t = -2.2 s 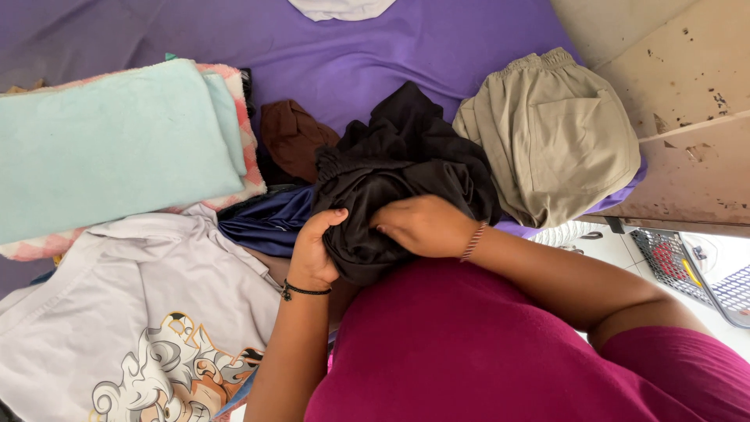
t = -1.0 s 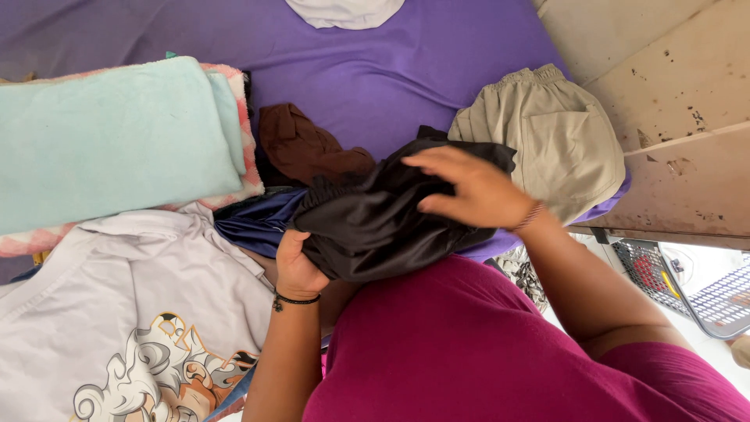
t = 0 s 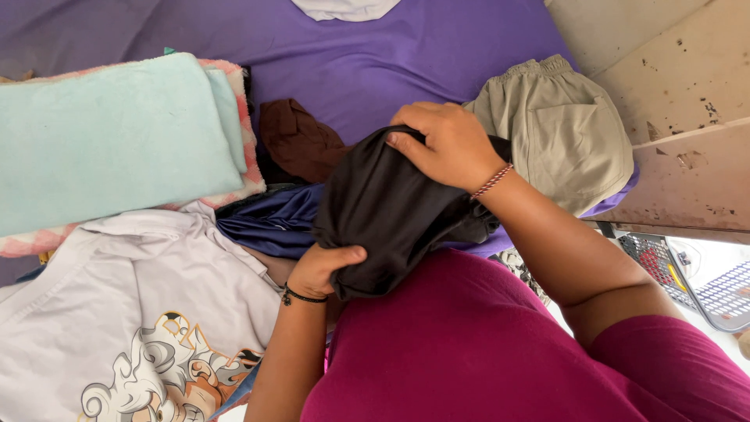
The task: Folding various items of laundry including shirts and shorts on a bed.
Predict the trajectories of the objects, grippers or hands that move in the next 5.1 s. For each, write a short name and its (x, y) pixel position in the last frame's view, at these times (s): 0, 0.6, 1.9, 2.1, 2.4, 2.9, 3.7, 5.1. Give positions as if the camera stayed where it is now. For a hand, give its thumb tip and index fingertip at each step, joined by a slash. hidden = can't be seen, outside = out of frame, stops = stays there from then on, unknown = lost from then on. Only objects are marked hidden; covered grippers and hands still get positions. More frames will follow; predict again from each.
black garment: (393, 211) (394, 207) (485, 152) (484, 151) (481, 187) (457, 184) (398, 164) outside
left hand: (359, 243)/(365, 213) (327, 232)/(349, 212) (413, 251)/(409, 230) (419, 254)/(416, 227) (419, 235)/(391, 181) (391, 244)/(340, 180) (428, 213)/(410, 189) (314, 190)/(295, 166)
right hand: (392, 135)/(390, 128) (389, 219)/(399, 220) (422, 221)/(404, 193) (464, 183)/(449, 171) (483, 250)/(468, 236) (405, 278)/(407, 227) (425, 222)/(405, 165) (427, 233)/(414, 231)

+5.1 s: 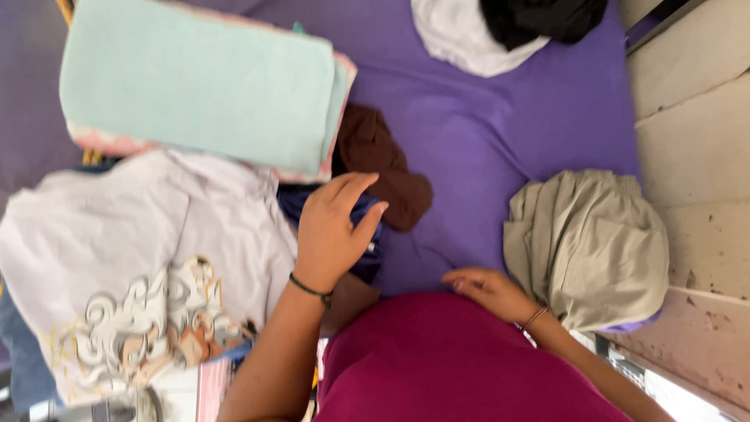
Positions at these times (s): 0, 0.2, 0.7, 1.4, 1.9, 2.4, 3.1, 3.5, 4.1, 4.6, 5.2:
tan padded camisole top: (349, 299) (349, 299) (349, 299) (402, 329) (508, 315) (608, 259) (552, 204) (564, 216) (512, 230) (624, 206) (576, 197)
left hand: (385, 209)/(379, 181) (368, 254)/(364, 215) (359, 252)/(361, 236) (330, 270)/(328, 241) (441, 261)/(450, 242) (500, 235)/(496, 225) (482, 237)/(463, 219) (494, 288)/(508, 274) (444, 220)/(435, 199) (486, 192)/(478, 188) (436, 188)/(439, 177)
right hand: (455, 285)/(443, 278) (469, 287)/(457, 273) (427, 314)/(415, 299) (481, 270)/(475, 249) (479, 364)/(490, 351) (594, 221)/(596, 220) (473, 319)/(476, 319) (507, 203)/(521, 171) (527, 268)/(512, 261) (593, 170)/(562, 169) (558, 219)/(570, 209)

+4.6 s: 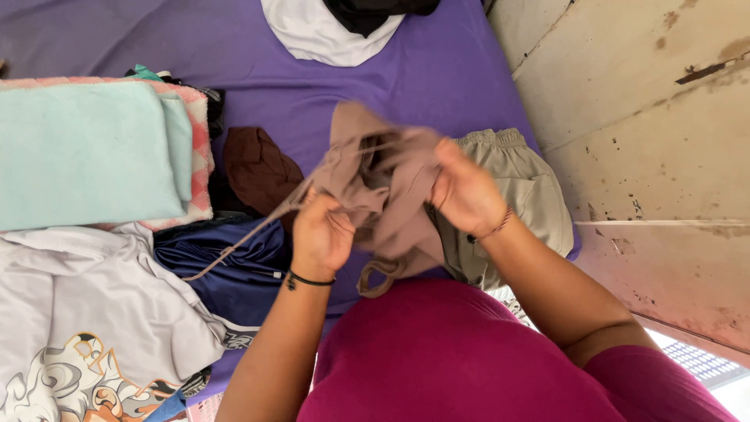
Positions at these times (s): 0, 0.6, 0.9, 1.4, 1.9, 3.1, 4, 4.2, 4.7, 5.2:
tan padded camisole top: (381, 188) (385, 184) (392, 189) (405, 206) (390, 214) (374, 221) (441, 174) (524, 134) (451, 179) (393, 208)
left hand: (349, 187)/(336, 185) (320, 191)/(320, 180) (278, 211)/(284, 211) (369, 287)/(342, 287) (379, 224)/(384, 209) (321, 259)/(328, 213) (324, 223)/(316, 194) (359, 266)/(361, 229) (366, 221)/(370, 201) (372, 247)/(339, 204)
right hand: (436, 139)/(413, 145) (444, 189)/(454, 176) (494, 145)/(489, 137) (479, 161)/(468, 157) (424, 234)/(421, 195) (425, 193)/(416, 174) (547, 133)/(499, 111) (639, 94)/(600, 56) (464, 197)/(454, 198) (384, 262)/(376, 244)

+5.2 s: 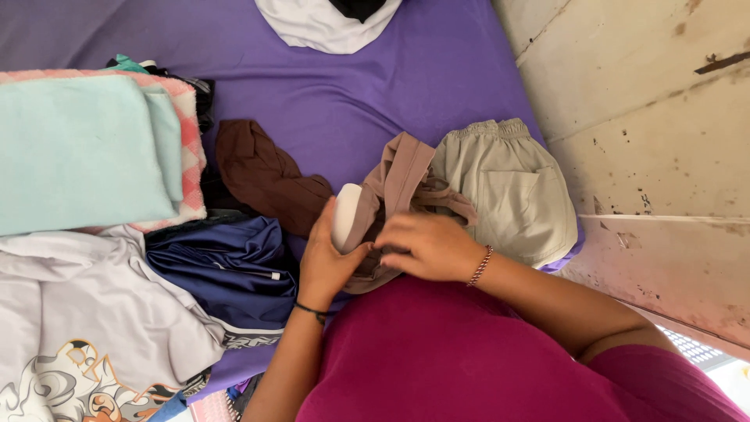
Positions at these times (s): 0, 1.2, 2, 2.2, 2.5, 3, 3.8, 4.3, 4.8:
tan padded camisole top: (393, 205) (358, 206) (379, 208) (395, 185) (386, 201) (374, 194) (372, 203) (365, 222) (384, 196)
left hand: (370, 243)/(335, 198) (357, 228)/(353, 215) (306, 245)/(295, 216) (267, 213)/(255, 205) (266, 212)/(271, 203) (280, 213)/(294, 185) (363, 224)/(317, 202) (315, 227)/(330, 209) (310, 214)/(302, 197)
right hand: (383, 260)/(375, 240) (399, 224)/(396, 214) (462, 175)/(473, 160) (518, 128)/(530, 120) (499, 131)/(502, 124) (468, 144)/(459, 119) (426, 192)/(422, 147) (419, 185)/(401, 180) (453, 156)/(442, 148)

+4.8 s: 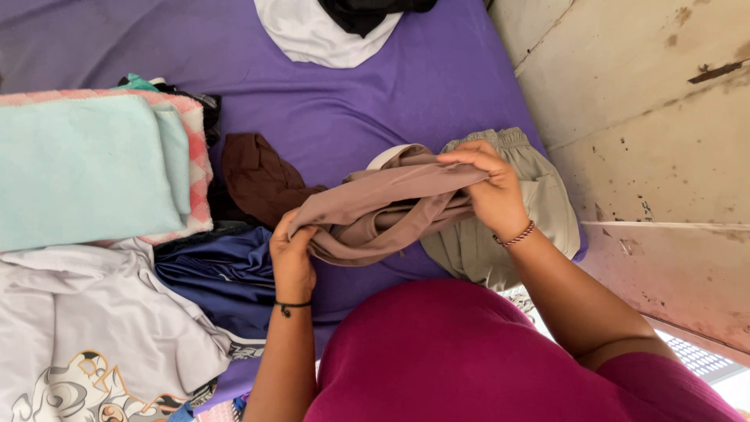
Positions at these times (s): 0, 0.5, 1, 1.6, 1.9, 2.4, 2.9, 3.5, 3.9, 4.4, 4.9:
tan padded camisole top: (387, 205) (404, 185) (400, 221) (384, 220) (370, 190) outside (365, 27) stops
white cartoon-print T-shirt: (101, 332) (101, 332) (101, 332) (101, 332) (101, 332) (101, 332) (101, 332) (101, 332) outside (277, 269) (296, 278)
left hand: (313, 224)/(306, 207) (270, 225)/(279, 213) (295, 265)/(308, 256) (395, 274)/(395, 243) (361, 241)/(346, 202) (338, 231)/(337, 209) (318, 275)/(319, 255) (207, 368)/(183, 352) (129, 398)/(120, 370) (324, 374)/(331, 329) (272, 353)/(269, 253)
right hand: (452, 165)/(442, 158) (536, 139)/(505, 118) (528, 239)/(495, 240) (413, 220)/(377, 206) (415, 187)/(379, 142) outside (357, 143)/(341, 109) (281, 320)/(280, 274) (305, 296)/(299, 265) (352, 240)/(355, 228) (415, 355)/(393, 335)

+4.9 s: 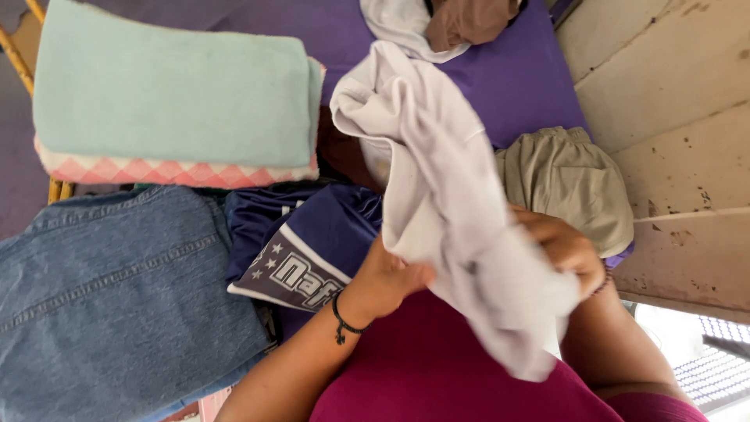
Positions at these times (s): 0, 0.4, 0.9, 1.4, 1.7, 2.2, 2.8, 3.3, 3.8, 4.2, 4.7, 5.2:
white cartoon-print T-shirt: (451, 205) (417, 200) (449, 219) (500, 213) (475, 169) (443, 169) (493, 171) (428, 206) (419, 204) (440, 199) (444, 204) (456, 207)
left hand: (436, 263)/(419, 186) (399, 233)/(408, 219) (316, 224)/(315, 213) (285, 256)/(279, 238) (288, 191)/(271, 171) (458, 247)/(454, 212) (391, 204)/(389, 194) (245, 248)/(252, 239) (485, 277)/(483, 237) (527, 233)/(532, 215) (440, 231)/(381, 218) (559, 298)/(564, 300)
right hand: (543, 287)/(510, 276) (443, 238)/(441, 213) (582, 204)/(582, 195) outside outside (495, 244)/(503, 235) (628, 178)/(624, 186) (697, 191)/(697, 199) (593, 228)/(607, 202) (556, 234)/(565, 188) (557, 221)/(565, 208) (516, 249)/(515, 231)

